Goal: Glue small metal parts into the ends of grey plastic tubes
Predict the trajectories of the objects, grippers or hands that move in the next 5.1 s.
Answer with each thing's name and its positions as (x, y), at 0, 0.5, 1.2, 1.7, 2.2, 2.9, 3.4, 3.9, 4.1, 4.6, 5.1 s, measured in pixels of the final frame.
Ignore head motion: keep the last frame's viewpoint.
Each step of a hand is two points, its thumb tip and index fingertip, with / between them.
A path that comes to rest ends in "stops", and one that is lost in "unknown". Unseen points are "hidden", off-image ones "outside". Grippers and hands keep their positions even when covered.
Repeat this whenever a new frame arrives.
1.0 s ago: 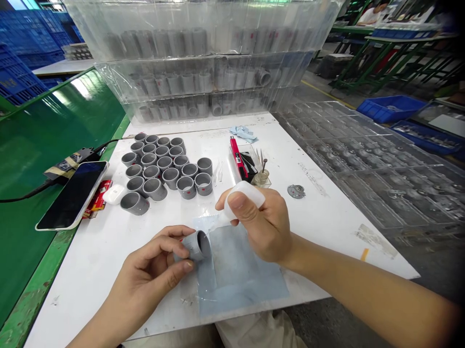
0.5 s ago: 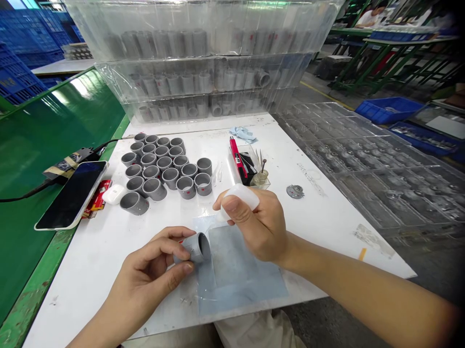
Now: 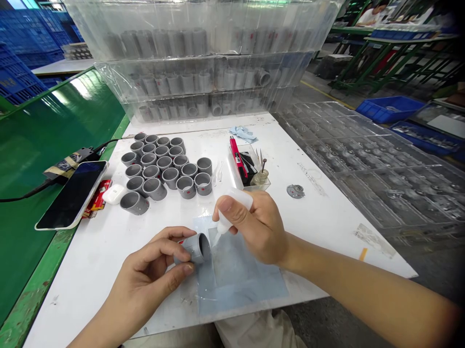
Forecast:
grey plastic tube: (193, 249) (191, 249) (189, 257) (189, 257) (187, 261) (188, 259) (189, 258) (189, 250) (191, 250) (189, 250) (181, 241)
white glue bottle: (234, 208) (243, 197) (235, 201) (231, 210) (230, 212) (250, 193) (304, 149) (285, 159) stops
round metal part: (295, 191) (295, 191) (295, 191) (295, 191) (295, 191) (295, 191) (295, 191) (295, 191) (301, 192) (264, 207) (184, 240)
left hand: (190, 260)/(185, 262) (194, 261)/(189, 235) (193, 268)/(188, 251) (193, 268)/(188, 252) (186, 273)/(186, 265) (189, 271)/(186, 263) (192, 263)/(192, 245) (192, 256)/(186, 232) (192, 257)/(189, 235) (191, 263)/(184, 245) (184, 248)/(181, 230)
right hand: (220, 198)/(218, 226) (234, 186)/(223, 214) (222, 195)/(220, 222) (216, 204)/(214, 229) (216, 202)/(214, 231) (244, 179)/(227, 204) (299, 141)/(296, 138) (302, 178)/(298, 176) (299, 189)/(296, 189) (273, 202)/(270, 198) (220, 236)/(210, 229)

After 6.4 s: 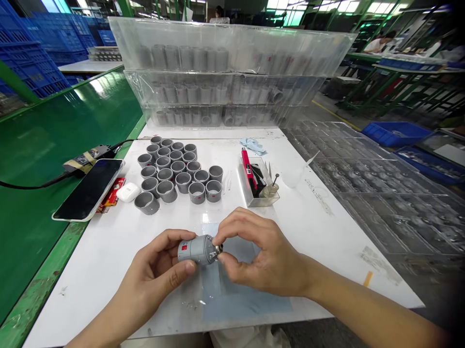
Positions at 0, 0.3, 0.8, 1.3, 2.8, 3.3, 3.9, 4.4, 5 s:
grey plastic tube: (195, 250) (193, 248) (200, 253) (220, 257) (219, 249) (224, 261) (228, 270) stops
round metal part: (214, 250) (210, 246) (221, 254) (222, 259) (219, 251) (224, 261) (227, 266) stops
thin metal rod tool: (275, 181) (275, 181) (275, 181) (275, 181) (235, 235) (316, 171) (323, 162) (243, 260) (324, 209)
left hand: (199, 256)/(196, 238) (196, 256)/(191, 239) (198, 265)/(197, 259) (221, 267)/(222, 241) (221, 262)/(216, 238) (221, 272)/(223, 248) (220, 277)/(228, 257) stops
right hand: (225, 256)/(216, 247) (221, 253)/(213, 241) (240, 269)/(224, 259) (245, 270)/(228, 255) (239, 236)/(233, 234) (332, 164)/(328, 160) (338, 157)/(336, 166) (248, 259)/(243, 262) (335, 198)/(335, 195)

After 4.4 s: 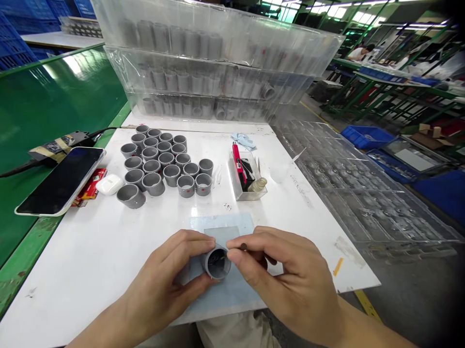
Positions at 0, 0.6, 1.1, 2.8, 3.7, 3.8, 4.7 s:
grey plastic tube: (217, 263) (218, 262) (204, 246) hidden hidden hidden hidden
white glue bottle: (280, 171) (280, 171) (280, 171) (332, 163) (274, 193) (288, 196) (254, 237)
round metal part: (217, 259) (216, 260) (206, 247) hidden hidden hidden hidden
thin metal rod tool: (231, 251) (310, 201) (290, 169) (267, 172) stops
grey plastic tube: (132, 196) (132, 196) (132, 196) (132, 196) (180, 241) (180, 240) (178, 243)
left hand: (207, 270)/(218, 248) (208, 270)/(217, 248) (203, 254)/(197, 224) unknown
right hand: (236, 251)/(231, 254) (321, 190)/(321, 188) (297, 162)/(291, 165) (313, 169)/(312, 144) (243, 196)/(249, 170) (252, 195)/(251, 183) (244, 255)/(221, 233)

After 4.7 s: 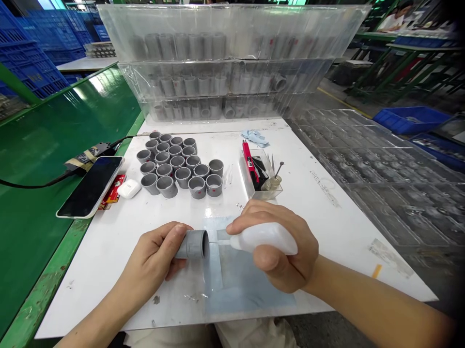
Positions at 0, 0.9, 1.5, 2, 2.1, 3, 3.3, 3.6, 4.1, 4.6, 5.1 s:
white glue bottle: (265, 240) (253, 231) (255, 227) (260, 228) (261, 228) (258, 227) (255, 225) (254, 227) (253, 225) (251, 227) (255, 230)
left hand: (188, 221)/(192, 243) (191, 221)/(182, 253) (192, 223)/(186, 252) (192, 222)/(180, 255) (192, 222)/(181, 255) (189, 224)/(195, 231) stops
right hand: (253, 258)/(230, 235) (240, 244)/(225, 231) (237, 236)/(226, 227) (244, 238)/(229, 226) (245, 239)/(229, 225) (242, 236)/(228, 224) (237, 233)/(226, 226) (236, 233)/(227, 227) (234, 231)/(227, 228) (232, 234)/(228, 235) (239, 237)/(229, 239)

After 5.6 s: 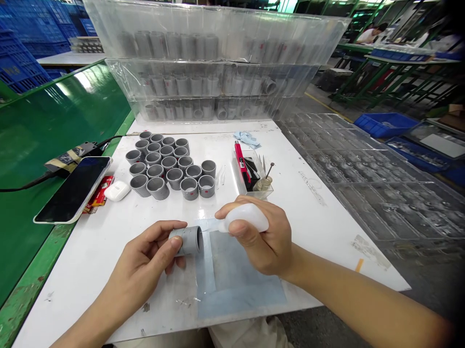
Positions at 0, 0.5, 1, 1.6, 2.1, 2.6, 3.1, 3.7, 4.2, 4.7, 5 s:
white glue bottle: (245, 218) (244, 219) (249, 213) (240, 214) (254, 207) (241, 211) (238, 208) (241, 206) (246, 206) (243, 207) (252, 207)
left hand: (183, 231)/(185, 227) (183, 233)/(184, 226) (186, 245)/(185, 224) (184, 248)/(178, 248) (189, 245)/(184, 222) (185, 251)/(177, 249) (185, 252)/(180, 245) (185, 248)/(184, 229) (184, 242)/(184, 228) (181, 239)/(184, 228) (176, 232)/(186, 232)
right hand: (228, 221)/(219, 223) (227, 222)/(221, 232) (239, 213)/(227, 232) (228, 209)/(245, 241) (247, 199)/(226, 216) (231, 204)/(230, 232) (228, 203)/(220, 221) (231, 201)/(220, 218) (239, 199)/(221, 217) (232, 200)/(234, 232) (246, 200)/(228, 220)

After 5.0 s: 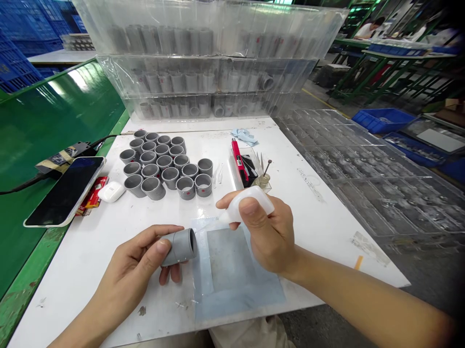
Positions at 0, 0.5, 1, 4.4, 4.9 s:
white glue bottle: (248, 206) (245, 210) (240, 211) (293, 166) (293, 166)
right hand: (241, 199)/(224, 220) (235, 209)/(220, 224) (225, 208)/(220, 230) (306, 225)/(309, 238) (309, 232)/(309, 232)

